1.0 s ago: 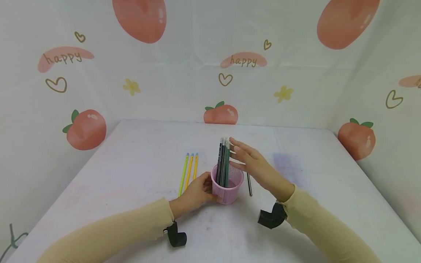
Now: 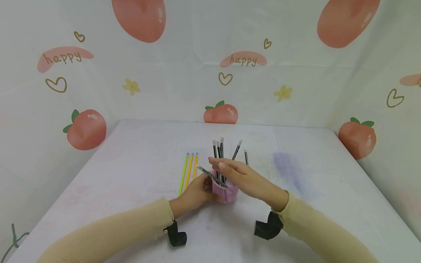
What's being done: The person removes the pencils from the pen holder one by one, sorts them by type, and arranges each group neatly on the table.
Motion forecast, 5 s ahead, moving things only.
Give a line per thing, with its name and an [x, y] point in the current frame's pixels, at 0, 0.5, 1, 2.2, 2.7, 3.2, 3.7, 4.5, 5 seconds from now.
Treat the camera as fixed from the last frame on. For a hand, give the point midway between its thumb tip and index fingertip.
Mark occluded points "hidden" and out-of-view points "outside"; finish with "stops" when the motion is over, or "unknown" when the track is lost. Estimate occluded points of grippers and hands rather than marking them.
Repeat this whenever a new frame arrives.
black striped pencil: [218, 161] [218, 161] [218, 161] [216, 161] [221, 159] [237, 142] [257, 135] [258, 161] [256, 171]
right hand: [212, 163] [223, 152] [218, 159] [215, 169] [220, 160] [236, 138] [257, 125] [256, 147] [252, 157]

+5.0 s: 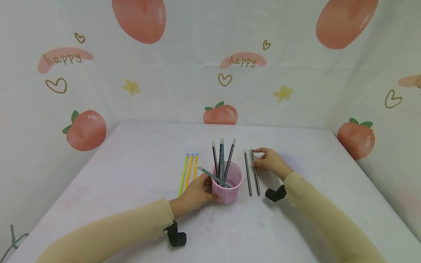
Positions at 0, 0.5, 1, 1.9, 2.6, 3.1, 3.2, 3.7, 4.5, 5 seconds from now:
right hand: [252, 158] [251, 160] [250, 161] [249, 160] [252, 152] [249, 131] [245, 131] [220, 148] [211, 164] [212, 168]

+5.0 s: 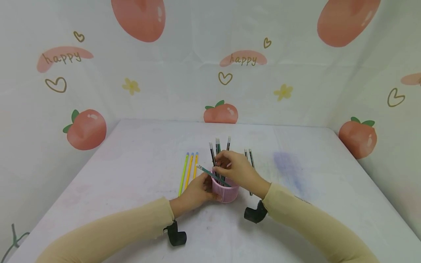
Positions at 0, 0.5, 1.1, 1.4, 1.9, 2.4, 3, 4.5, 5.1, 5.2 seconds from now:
black striped pencil: [214, 162] [219, 157] [247, 130] [263, 126] [269, 141] [265, 158] [261, 169] stops
right hand: [212, 168] [217, 159] [245, 127] [263, 119] [269, 130] [263, 145] [258, 158] [256, 161] stops

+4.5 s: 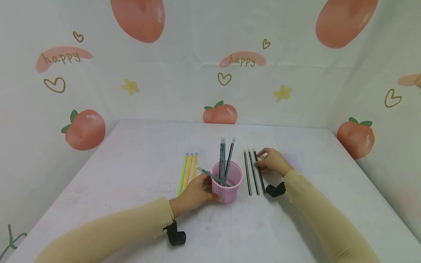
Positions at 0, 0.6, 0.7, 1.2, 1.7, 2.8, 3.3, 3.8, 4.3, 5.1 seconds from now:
teal pencil: [213, 177] [213, 177] [213, 177] [213, 177] [213, 177] [213, 177] [213, 176] [214, 176] [229, 158] [270, 134]
right hand: [255, 161] [255, 161] [255, 161] [255, 161] [254, 148] [212, 166] [209, 177] [212, 179] [224, 154] [271, 126]

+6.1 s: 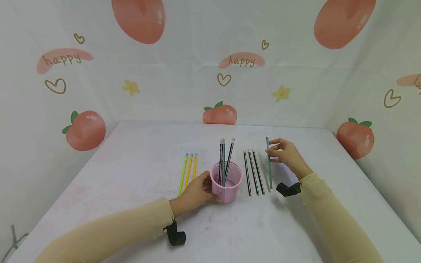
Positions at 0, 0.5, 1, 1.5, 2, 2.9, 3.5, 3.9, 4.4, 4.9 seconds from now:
teal pencil: [269, 161] [266, 170] [264, 172] [264, 172] [264, 172] [261, 161] stops
right hand: [266, 148] [262, 155] [260, 159] [260, 159] [259, 159] [260, 151] [242, 142] [228, 151] [224, 154] [219, 159]

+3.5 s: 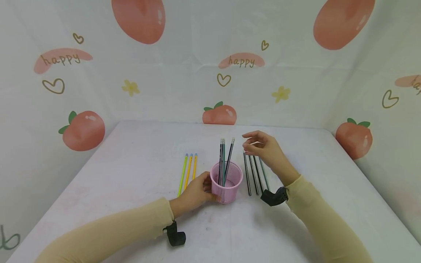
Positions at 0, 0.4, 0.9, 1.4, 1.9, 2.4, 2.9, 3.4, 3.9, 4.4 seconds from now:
teal pencil: [223, 162] [223, 162] [223, 162] [220, 162] [216, 163] [215, 165] [215, 168] [222, 163] [235, 147] [263, 133]
black striped pencil: [229, 160] [229, 160] [228, 161] [226, 161] [222, 161] [220, 161] [217, 160] [221, 163] stops
black striped pencil: [220, 163] [220, 163] [220, 163] [218, 163] [214, 164] [213, 165] [210, 168] [219, 164] stops
right hand: [242, 142] [228, 151] [224, 154] [220, 159] [215, 163] [213, 167] [213, 170] [218, 164] [234, 141] [263, 124]

